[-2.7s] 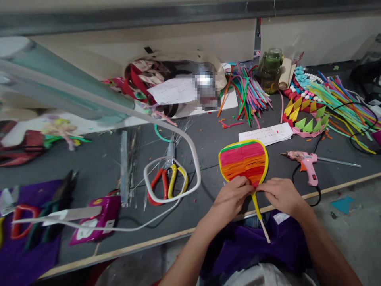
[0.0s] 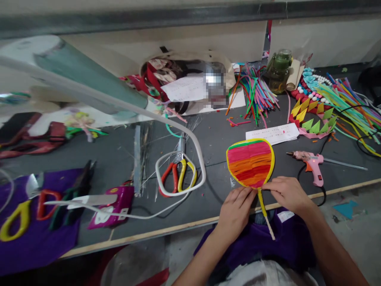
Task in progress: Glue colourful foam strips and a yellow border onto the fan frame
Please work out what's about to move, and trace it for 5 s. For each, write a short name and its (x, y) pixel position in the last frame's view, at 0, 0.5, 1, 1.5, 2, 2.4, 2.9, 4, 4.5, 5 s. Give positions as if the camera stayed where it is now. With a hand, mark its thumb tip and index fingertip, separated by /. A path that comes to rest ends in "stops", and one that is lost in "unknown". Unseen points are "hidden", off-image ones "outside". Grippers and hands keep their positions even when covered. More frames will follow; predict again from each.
left hand: (246, 202)/(257, 190) (248, 201)/(259, 191) (238, 197)/(247, 191) (252, 199)/(261, 188) (255, 197)/(263, 188) (262, 199)/(264, 190) (262, 192)/(262, 192) (256, 187)/(261, 187) (261, 183)/(267, 172) (261, 182)/(267, 170)
right hand: (273, 189)/(258, 189) (272, 187)/(259, 189) (273, 187)/(260, 187) (271, 184)/(261, 183) (271, 183)/(261, 184) (277, 190)/(266, 183) (274, 187)/(264, 175) (275, 187)/(263, 177) (297, 171)/(290, 167) (309, 167)/(310, 168)

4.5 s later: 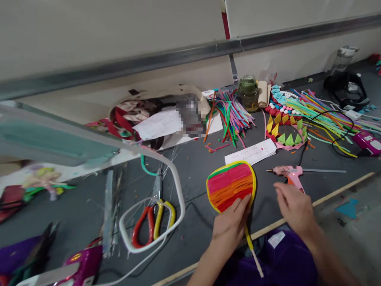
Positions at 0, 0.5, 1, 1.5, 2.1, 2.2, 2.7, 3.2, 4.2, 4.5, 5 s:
pink hot glue gun: (291, 174) (291, 174) (286, 174) (291, 176) (284, 184) (282, 185) (281, 183) (282, 182) (289, 172) stops
right hand: (280, 190)/(273, 187) (293, 181)/(295, 181) (288, 183)/(292, 178) (283, 188)/(281, 186) (278, 193)/(276, 186) (277, 195)/(275, 188) (276, 189)/(277, 198) (275, 188)/(281, 196) (289, 185)/(286, 175) (267, 197)/(254, 189) (270, 195)/(255, 186)

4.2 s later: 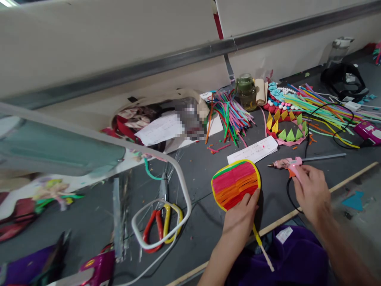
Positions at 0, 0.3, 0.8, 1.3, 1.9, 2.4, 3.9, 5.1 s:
right hand: (293, 179)/(289, 170) (271, 193)/(258, 185) (275, 191)/(259, 183) (275, 190)/(260, 183) (273, 188)/(261, 182) (267, 181)/(263, 178) (267, 183)/(261, 178) (270, 181)/(266, 178)

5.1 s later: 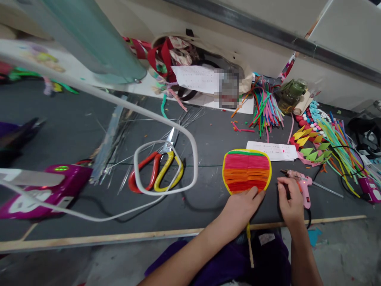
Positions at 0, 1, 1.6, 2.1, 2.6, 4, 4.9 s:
right hand: (281, 186)/(278, 181) (304, 205)/(301, 217) (337, 219)/(330, 227) outside (274, 204)/(266, 191) (273, 191)/(267, 191) (276, 179)/(275, 175)

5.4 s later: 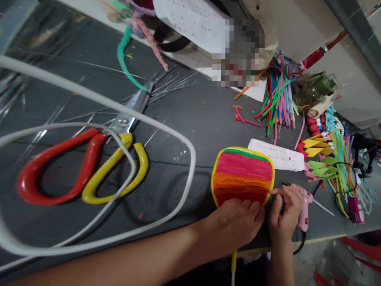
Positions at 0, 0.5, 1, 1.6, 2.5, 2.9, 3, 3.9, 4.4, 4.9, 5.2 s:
right hand: (281, 197)/(279, 190) (280, 197)/(280, 187) (281, 196)/(282, 186) (282, 195)/(283, 183) (279, 193)/(280, 179) (281, 194)/(287, 180) (280, 193)/(287, 180) (281, 193)/(290, 178) (284, 193)/(294, 180) (283, 194)/(295, 181) (283, 195)/(295, 183)

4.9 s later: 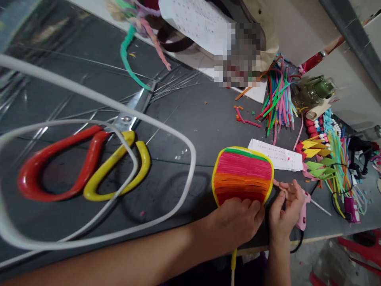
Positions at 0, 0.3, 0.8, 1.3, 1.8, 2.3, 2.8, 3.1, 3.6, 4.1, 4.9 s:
right hand: (282, 193)/(294, 180) (282, 194)/(294, 182) (285, 201)/(296, 191) (279, 199)/(289, 188) (279, 201)/(289, 190) (278, 200)/(287, 188) (280, 196)/(291, 183) (282, 196)/(293, 183) (281, 194)/(291, 180) (281, 193)/(291, 180) (279, 192)/(288, 177)

